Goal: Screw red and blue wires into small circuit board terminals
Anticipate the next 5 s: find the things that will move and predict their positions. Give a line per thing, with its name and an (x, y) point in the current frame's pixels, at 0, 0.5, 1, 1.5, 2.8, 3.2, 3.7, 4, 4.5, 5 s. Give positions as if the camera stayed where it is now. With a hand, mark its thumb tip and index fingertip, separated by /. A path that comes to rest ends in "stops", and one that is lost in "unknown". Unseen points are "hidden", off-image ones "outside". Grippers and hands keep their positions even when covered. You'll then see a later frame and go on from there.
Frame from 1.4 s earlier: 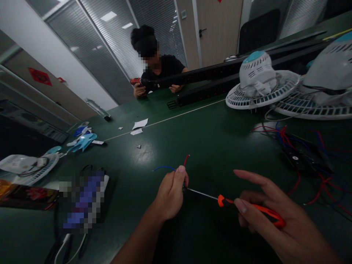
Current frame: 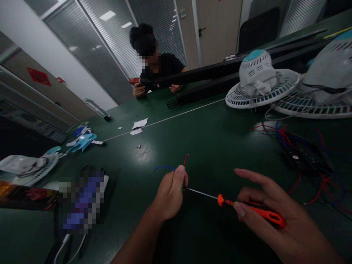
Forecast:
right hand: (240, 199)/(238, 176) (240, 200)/(238, 176) (237, 207)/(235, 179) (249, 194)/(234, 179) (241, 202)/(236, 178) (240, 201)/(237, 177) (241, 201)/(237, 177) (241, 204)/(236, 178) (260, 199)/(239, 180) (249, 195)/(237, 180)

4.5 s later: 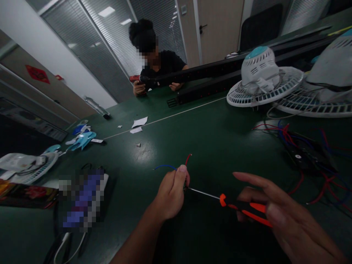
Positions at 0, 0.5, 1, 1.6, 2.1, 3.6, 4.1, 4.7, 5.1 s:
right hand: (263, 199)/(241, 179) (251, 195)/(239, 180) (247, 199)/(238, 177) (245, 199)/(238, 176) (245, 200)/(239, 177) (253, 205)/(241, 182) (249, 193)/(236, 178) (248, 198)/(239, 179) (246, 199)/(237, 177)

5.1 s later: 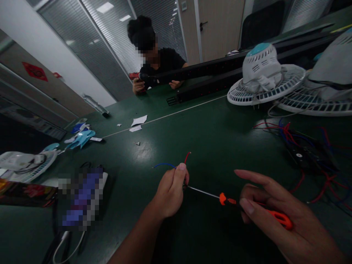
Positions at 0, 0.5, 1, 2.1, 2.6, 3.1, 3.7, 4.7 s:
right hand: (246, 198)/(237, 176) (245, 199)/(239, 177) (244, 201)/(240, 178) (244, 206)/(240, 179) (251, 192)/(234, 178) (248, 199)/(239, 178) (246, 201)/(240, 178) (245, 204)/(240, 179)

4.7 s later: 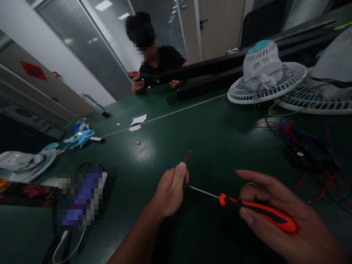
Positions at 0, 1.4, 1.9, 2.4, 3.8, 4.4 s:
right hand: (246, 204)/(241, 178) (247, 192)/(237, 176) (247, 196)/(240, 177) (247, 195)/(242, 176) (247, 192)/(239, 175) (242, 194)/(239, 169)

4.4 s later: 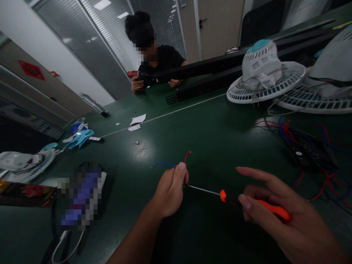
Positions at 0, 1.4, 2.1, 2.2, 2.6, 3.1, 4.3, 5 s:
orange and black screwdriver: (237, 199) (238, 199) (237, 201) (237, 201) (237, 201) (237, 201) (241, 187) (238, 182)
left hand: (187, 163)/(192, 185) (188, 164)/(192, 185) (187, 163)/(192, 184) (187, 163)/(191, 184) (187, 163)/(192, 184) (188, 174)/(191, 185) (196, 188)/(197, 184) (196, 190)/(189, 172)
right hand: (241, 194)/(239, 169) (264, 186)/(242, 175) (246, 194)/(241, 175) (246, 194)/(241, 174) (247, 196)/(243, 175) (246, 197)/(242, 176) (255, 171)/(240, 165) (245, 170)/(243, 166)

